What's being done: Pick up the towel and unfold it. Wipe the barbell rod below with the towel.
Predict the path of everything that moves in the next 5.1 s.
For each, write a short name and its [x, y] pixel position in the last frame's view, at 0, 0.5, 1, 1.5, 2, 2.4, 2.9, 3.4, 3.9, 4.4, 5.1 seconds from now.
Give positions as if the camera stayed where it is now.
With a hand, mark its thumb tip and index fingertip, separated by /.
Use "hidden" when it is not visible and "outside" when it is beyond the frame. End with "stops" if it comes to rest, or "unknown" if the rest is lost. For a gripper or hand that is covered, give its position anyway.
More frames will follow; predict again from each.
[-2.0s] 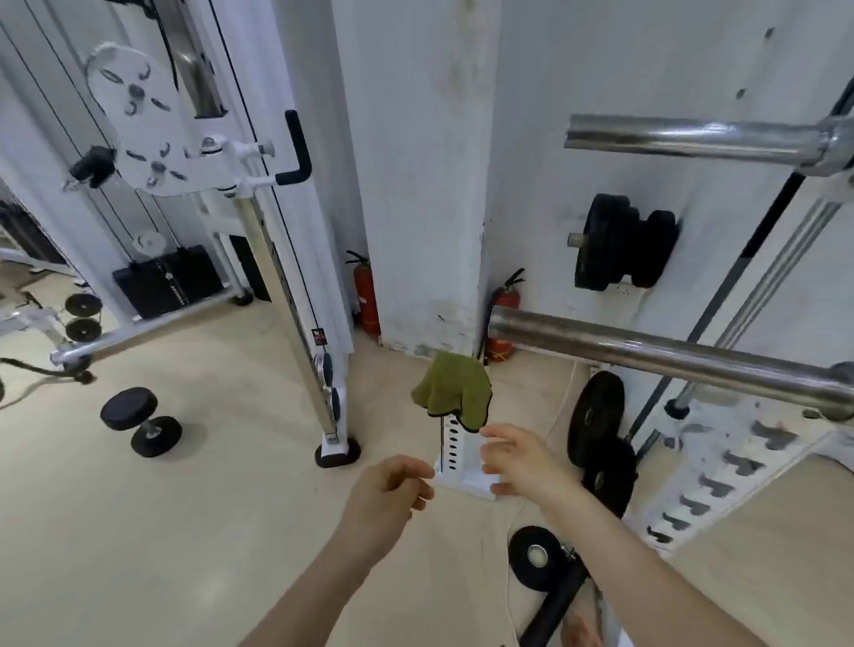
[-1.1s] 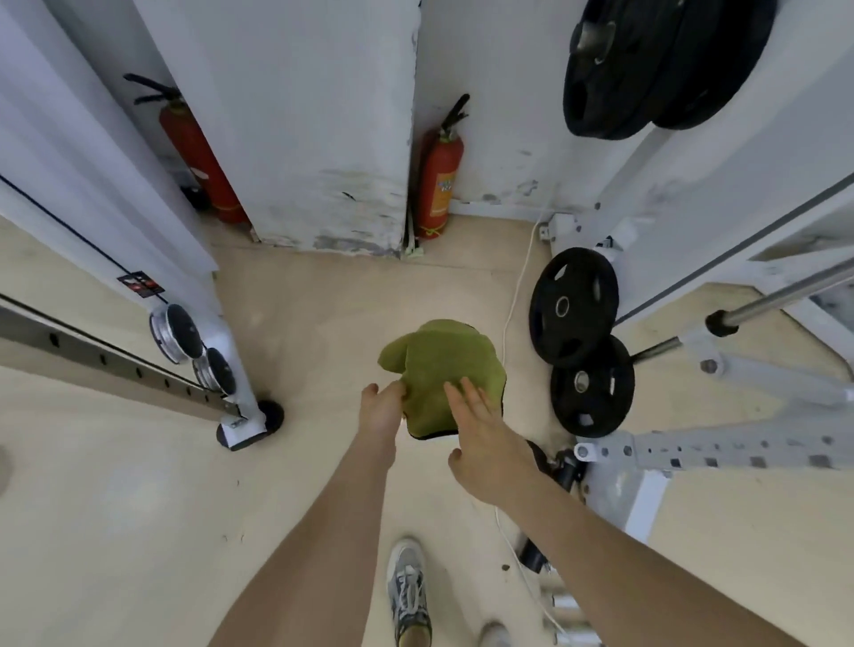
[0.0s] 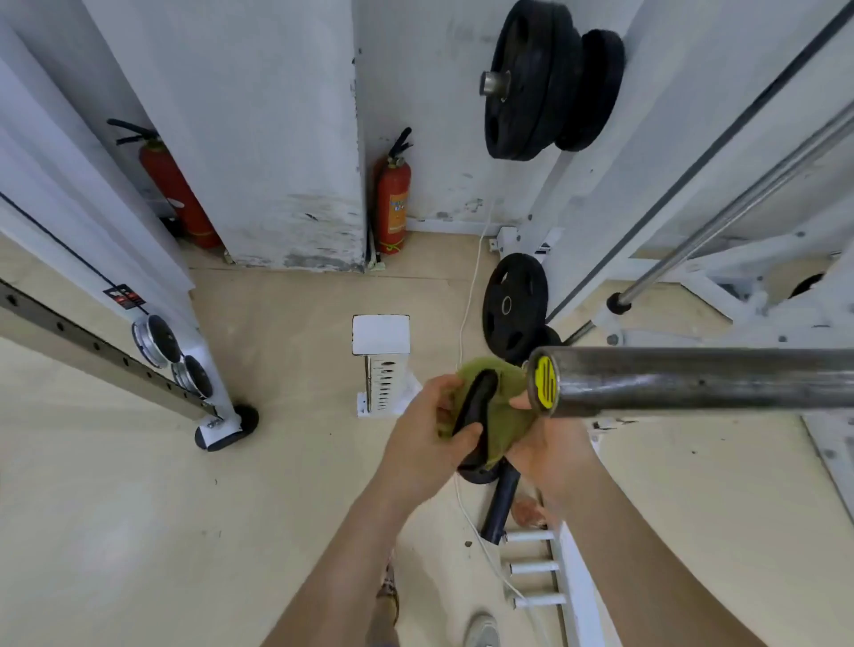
green and grey towel: [488, 411] outside outside outside outside outside outside outside outside outside outside
left hand: [476, 425]/[468, 385] outside unknown
right hand: [514, 392]/[482, 389] outside/[672, 627] unknown

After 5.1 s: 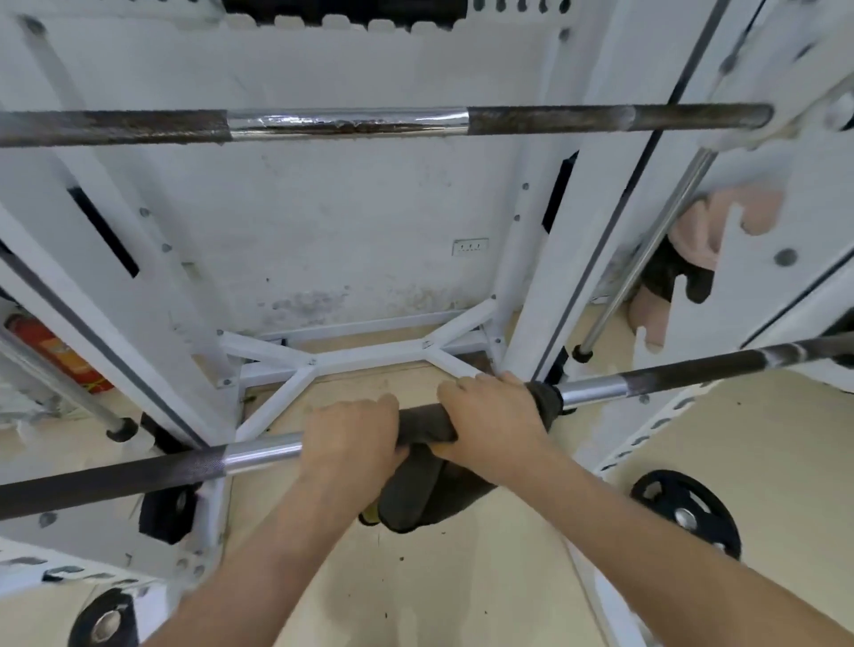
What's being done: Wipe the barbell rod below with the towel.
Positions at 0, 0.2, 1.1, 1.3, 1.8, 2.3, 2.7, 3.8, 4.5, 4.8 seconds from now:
green and grey towel: [440, 454] [554, 416] [519, 424] [557, 425] [552, 417] [640, 393] [725, 383] [760, 400] [824, 383] [765, 395]
left hand: [406, 425]/[386, 417] [503, 408]/[506, 389] [489, 442]/[469, 401] [595, 413]/[573, 354] [549, 411]/[536, 400] [727, 373]/[718, 351] [590, 364]/[553, 401] [568, 361]/[558, 400] [741, 367]/[714, 316] [761, 367]/[728, 362]
right hand: [427, 440]/[453, 416] [545, 421]/[564, 397] [533, 426]/[525, 387] [654, 386]/[646, 352] [643, 403]/[620, 363] [785, 386]/[759, 339] [588, 406]/[614, 392] [750, 348]/[746, 364] [753, 322]/[718, 341] [788, 336]/[766, 325]

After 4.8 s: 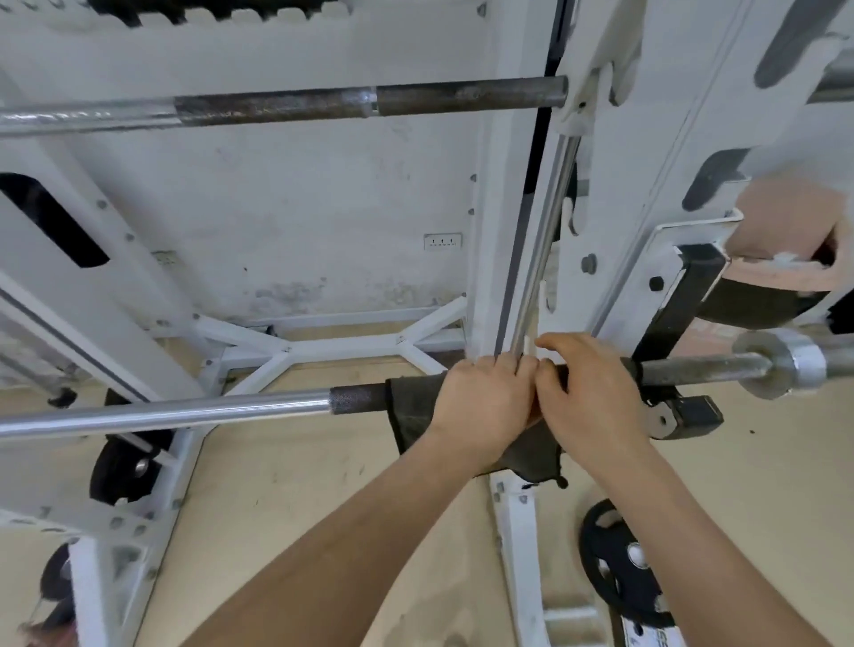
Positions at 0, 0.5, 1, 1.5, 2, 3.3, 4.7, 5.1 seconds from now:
green and grey towel: [520, 427] [233, 445] [0, 464] outside outside [3, 458] outside outside
left hand: [530, 394]/[505, 384] [220, 426]/[192, 413] [14, 436]/outside outside outside [49, 424]/[56, 402] outside outside
right hand: [544, 359]/[535, 344] [273, 418]/[281, 366] [24, 446]/[25, 382] outside outside [70, 422]/[75, 432] outside outside

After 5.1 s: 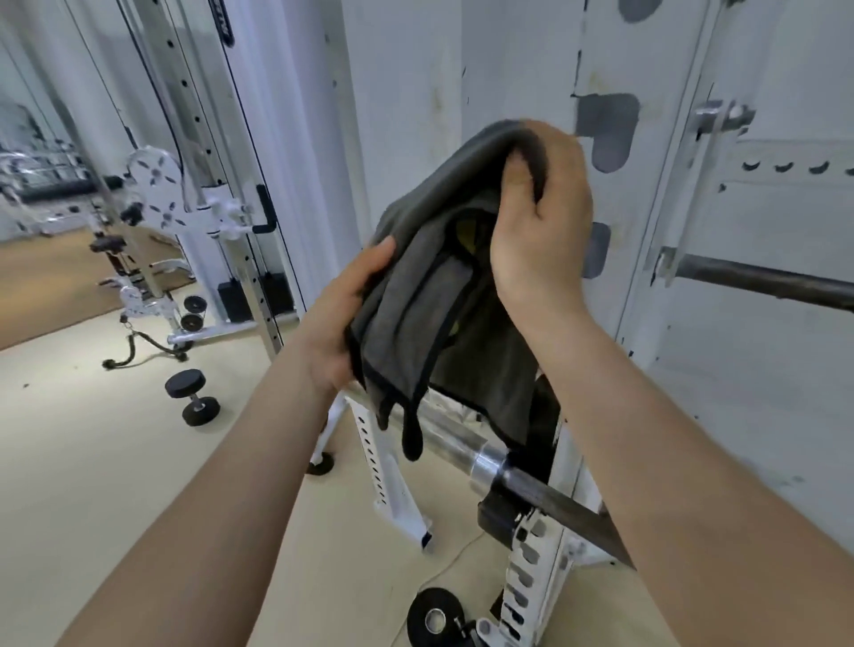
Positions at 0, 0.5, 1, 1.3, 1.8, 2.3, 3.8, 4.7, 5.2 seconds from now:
green and grey towel: [447, 287] [422, 469] [457, 492] [426, 442] [318, 381] [244, 363] [362, 373] [384, 391] [299, 365]
left hand: [397, 247]/[432, 254] [396, 429]/[416, 408] [478, 483]/[501, 432] [425, 438]/[431, 417] [315, 376]/[329, 352] [249, 322]/[276, 339] [326, 344]/[318, 365] [303, 332]/[312, 354] [289, 378]/[301, 363]
right hand: [520, 150]/[507, 131] [441, 425]/[453, 406] [483, 430]/[483, 408] [450, 412]/[468, 390] [372, 410]/[401, 374] [339, 391]/[356, 365] [345, 413]/[362, 376] [341, 392]/[384, 375] [269, 351]/[283, 349]

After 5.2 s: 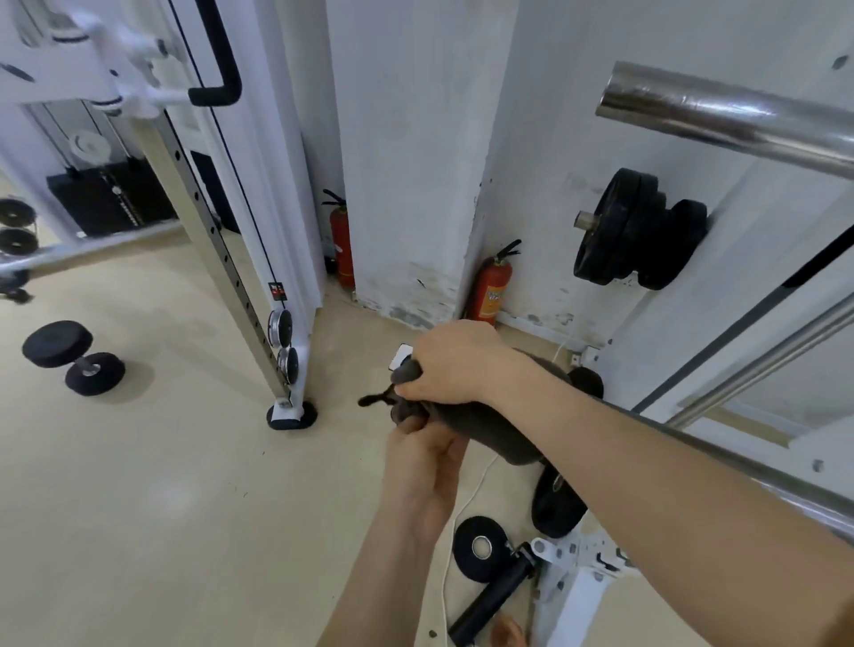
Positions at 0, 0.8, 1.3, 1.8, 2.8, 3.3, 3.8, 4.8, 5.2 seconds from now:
green and grey towel: [480, 407] [776, 508] outside outside outside outside outside [822, 534] outside
left hand: [463, 429]/[457, 391] [485, 345]/[485, 347] [675, 435]/[653, 447] [675, 413]/[641, 451] [743, 522]/[742, 476] [763, 488]/[718, 463] [752, 452]/[701, 446] [806, 538]/[760, 493] [807, 553]/[766, 478]
right hand: [396, 380]/[434, 377] [719, 423]/[725, 450] [823, 516]/[834, 486] outside [846, 472]/[849, 499] outside [841, 543]/[844, 491] [810, 446]/[811, 463] outside

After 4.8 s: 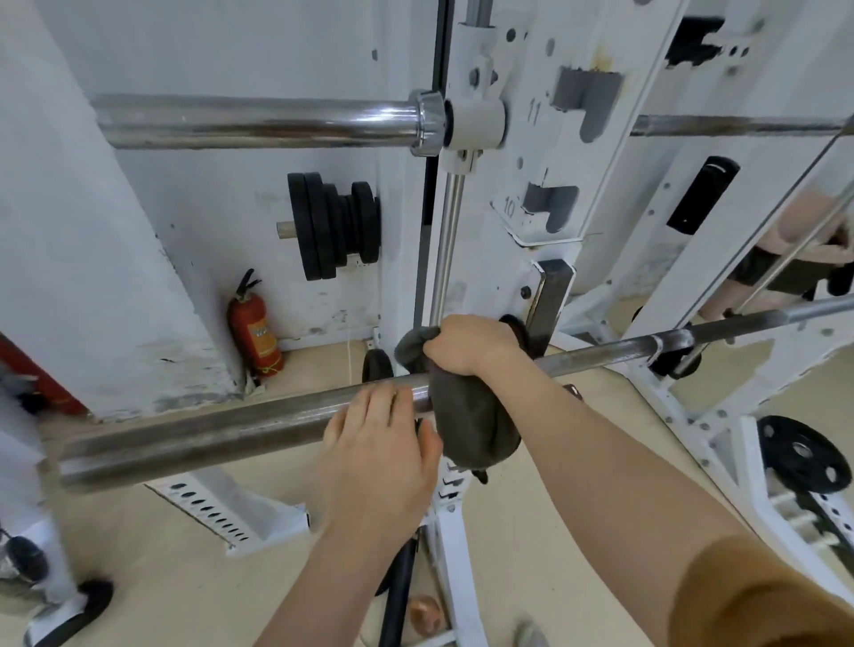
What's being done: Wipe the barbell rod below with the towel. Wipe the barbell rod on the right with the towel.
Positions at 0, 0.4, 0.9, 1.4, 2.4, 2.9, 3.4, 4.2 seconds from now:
green and grey towel: [467, 394] [500, 412] outside outside outside outside outside outside
left hand: [420, 415]/[404, 398] [447, 418]/[414, 381] outside/[826, 359] outside outside outside outside outside
right hand: [432, 341]/[444, 350] [530, 430]/[504, 418] outside outside outside outside outside outside

